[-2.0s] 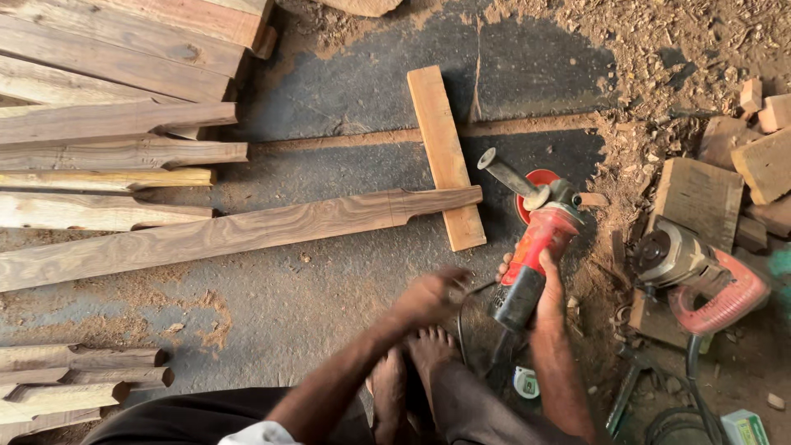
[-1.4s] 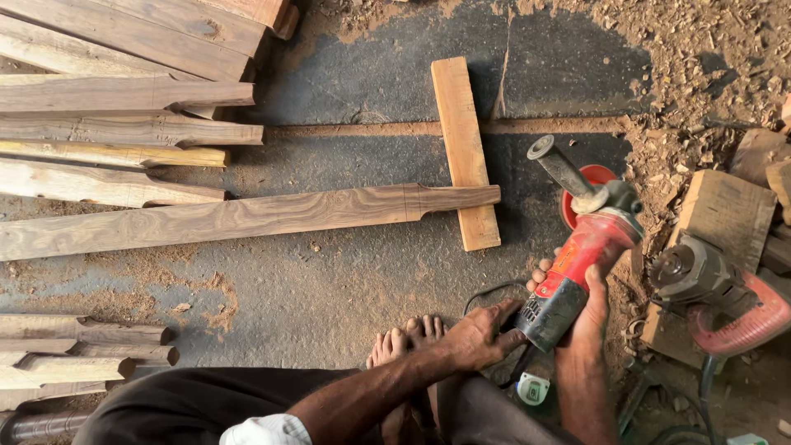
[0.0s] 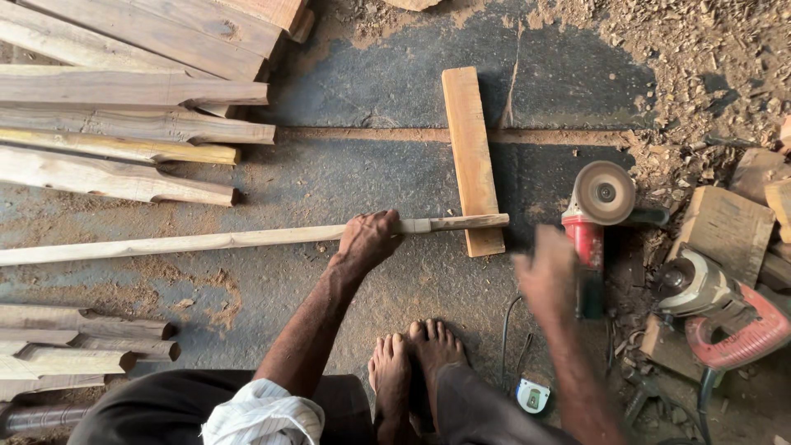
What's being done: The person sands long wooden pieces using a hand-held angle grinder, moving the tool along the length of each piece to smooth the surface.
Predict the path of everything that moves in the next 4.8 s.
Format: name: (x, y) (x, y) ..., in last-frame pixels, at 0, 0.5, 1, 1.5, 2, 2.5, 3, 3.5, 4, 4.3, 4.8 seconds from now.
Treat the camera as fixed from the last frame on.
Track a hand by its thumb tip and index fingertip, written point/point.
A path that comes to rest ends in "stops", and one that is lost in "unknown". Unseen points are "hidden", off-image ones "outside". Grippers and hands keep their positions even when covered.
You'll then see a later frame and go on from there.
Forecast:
long wooden slat with tapered ends, one pale face: (229, 240) (194, 276) (257, 226) (187, 234) (126, 181) outside stops
long brown wooden slat with tapered ends: (62, 319) (62, 319) (62, 319) (62, 319) (62, 319) (62, 319) (62, 319) outside outside outside (219, 216)
left hand: (400, 230)/(393, 226) (378, 275)/(377, 262) (182, 253)/(195, 268) (129, 265)/(182, 244) (106, 211)/(130, 214) (42, 312)/outside (101, 309)/(63, 299) (162, 305)/(139, 286) (130, 281)/(126, 256) (240, 242)/(228, 203) (274, 248)/(264, 188)
right hand: (517, 262)/(545, 229) (442, 306)/(436, 290) unknown

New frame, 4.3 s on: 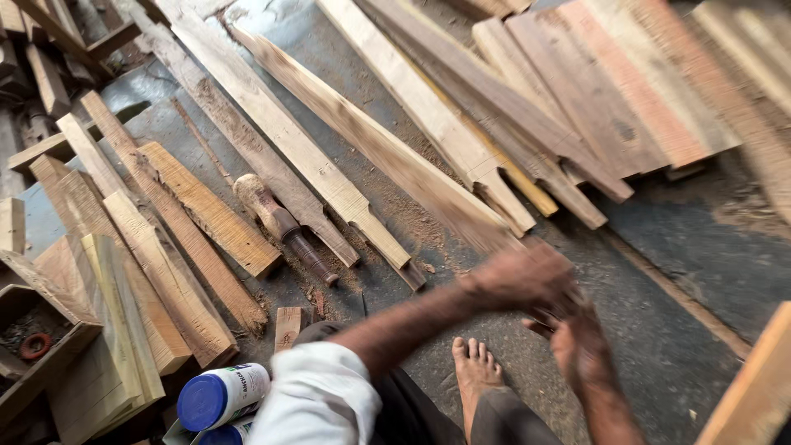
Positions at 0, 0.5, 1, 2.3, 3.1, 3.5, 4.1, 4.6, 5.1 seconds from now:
red angle grinder: outside outside outside outside outside (639, 393) (641, 388) (645, 396) (695, 440)
long brown wooden slat with tapered ends: (389, 155) (578, 304) (525, 255) (607, 325) stops
left hand: (539, 312)/(557, 277) (606, 372)/(640, 321) (603, 352)/(619, 292) outside outside (534, 326)/(527, 311) (533, 323)/(523, 321) (535, 322)/(532, 323) (564, 351)/(554, 351)
right hand: (576, 310)/(561, 288) outside outside outside outside (608, 414)/(577, 403) (621, 411)/(584, 405) (624, 415)/(586, 412) outside/(620, 440)

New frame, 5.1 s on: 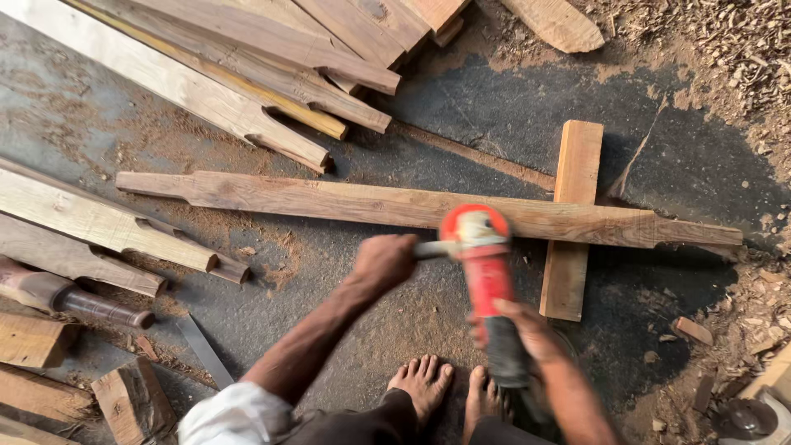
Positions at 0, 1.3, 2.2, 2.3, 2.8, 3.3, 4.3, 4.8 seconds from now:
red angle grinder: (488, 284) (499, 303) (622, 273) (644, 270) (469, 267) (696, 307) (663, 299) (526, 277)
long brown wooden slat with tapered ends: (426, 209) (426, 209) (432, 201) (427, 199) (435, 200) (464, 206) (498, 211) (498, 215)
left hand: (413, 252)/(407, 256) (432, 277)/(418, 274) (432, 411)/(449, 365) (433, 404)/(449, 361) (440, 399)/(455, 365) (387, 220)/(409, 196) (346, 251)/(334, 201) (294, 230)/(283, 181)
right hand: (499, 305)/(475, 304) (498, 341)/(487, 335) (603, 300)/(573, 297) (628, 293)/(593, 289) (468, 307)/(461, 292) (682, 330)/(648, 318) (644, 321)/(613, 312) (528, 310)/(511, 303)

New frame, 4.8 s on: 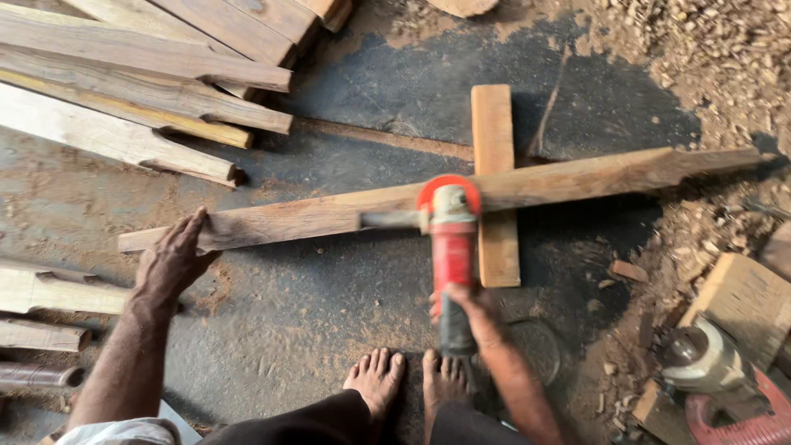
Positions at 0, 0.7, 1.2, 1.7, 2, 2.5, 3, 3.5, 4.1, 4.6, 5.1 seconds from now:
red angle grinder: (454, 257) (356, 264) (318, 269) (315, 272) (295, 280) (302, 272) (410, 246) (440, 249) (665, 282) (394, 273) (335, 290)
long brown wooden slat with tapered ends: (433, 200) (419, 205) (419, 205) (419, 205) (419, 205) (419, 205) (419, 205) (437, 195) (436, 209) (440, 216) (427, 219)
left hand: (221, 256)/(199, 208) (295, 276)/(272, 246) (263, 283)/(248, 272) (259, 292)/(248, 287) (238, 303)/(223, 303) (249, 292)/(235, 288) (344, 249)/(332, 240) (275, 232)/(257, 206) (310, 234)/(291, 213) (222, 255)/(190, 211) (195, 253)/(182, 223)
right hand: (458, 290)/(447, 285) (363, 289)/(363, 287) (315, 295)/(321, 283) (313, 293)/(320, 285) (286, 301)/(295, 296) (303, 292)/(312, 287) (417, 265)/(415, 268) (443, 278)/(436, 277) (668, 310)/(627, 292) (401, 301)/(398, 295) (338, 319)/(342, 310)

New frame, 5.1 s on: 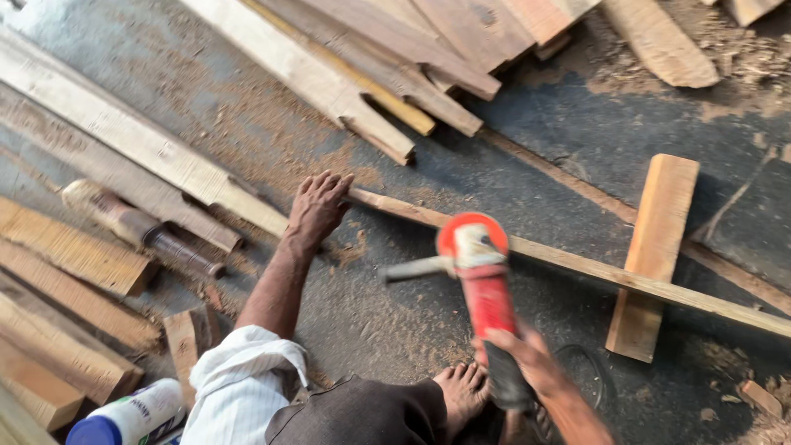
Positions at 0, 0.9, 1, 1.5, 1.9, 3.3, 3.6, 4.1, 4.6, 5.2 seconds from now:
red angle grinder: (487, 300) (653, 358) (683, 368) (524, 307) (773, 381) (459, 266) (630, 305) (768, 325) outside outside
long brown wooden slat with tapered ends: (569, 262) (586, 258) (584, 262) (619, 269) (607, 260) (595, 261) (617, 256) (590, 250) (608, 247) (614, 238)
left hand: (348, 206)/(348, 175) (362, 215)/(355, 167) (367, 219)/(353, 165) (417, 222)/(412, 192) (414, 214)/(406, 192) (400, 230)/(390, 198) (398, 232)/(384, 192) (394, 228)/(379, 191) (394, 225)/(378, 188) (399, 214)/(403, 165)
right hand: (490, 331)/(479, 320) (651, 386)/(618, 376) (681, 397)/(642, 384) (532, 348)/(518, 334) (767, 406)/(724, 385) (467, 296)/(459, 284) (629, 340)/(604, 325) (761, 354)/(724, 336) outside outside

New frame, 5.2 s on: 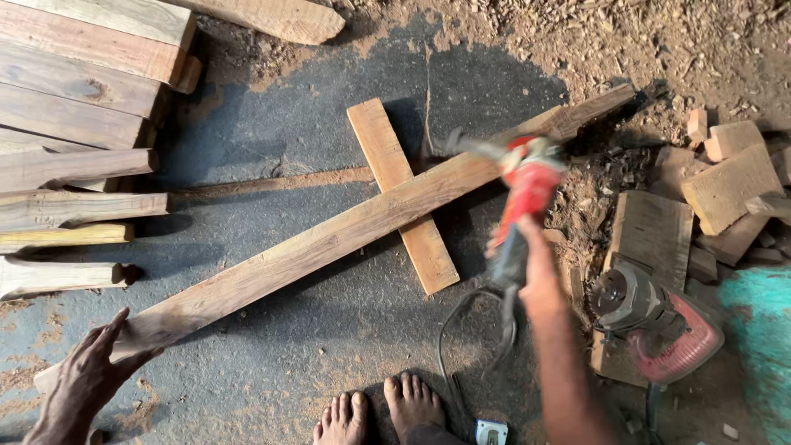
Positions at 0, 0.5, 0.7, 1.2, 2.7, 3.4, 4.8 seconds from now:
red angle grinder: (528, 198) (551, 176) (568, 175) (346, 300) (375, 270) (413, 243) (414, 301)
long brown wooden slat with tapered ends: (365, 222) (367, 220) (363, 227) (342, 235) (304, 230) (297, 235) (296, 274)
left hand: (156, 357)/(123, 308) (161, 349)/(138, 301) (158, 354)/(137, 308) (231, 318)/(210, 276) (87, 385)/outside (40, 393)/outside (38, 421)/(14, 396)
right hand: (525, 218)/(503, 228) (551, 189)/(530, 196) (561, 182)/(541, 192) (353, 329)/(351, 323) (385, 306)/(376, 310) (414, 280)/(406, 270) (420, 327)/(411, 334)

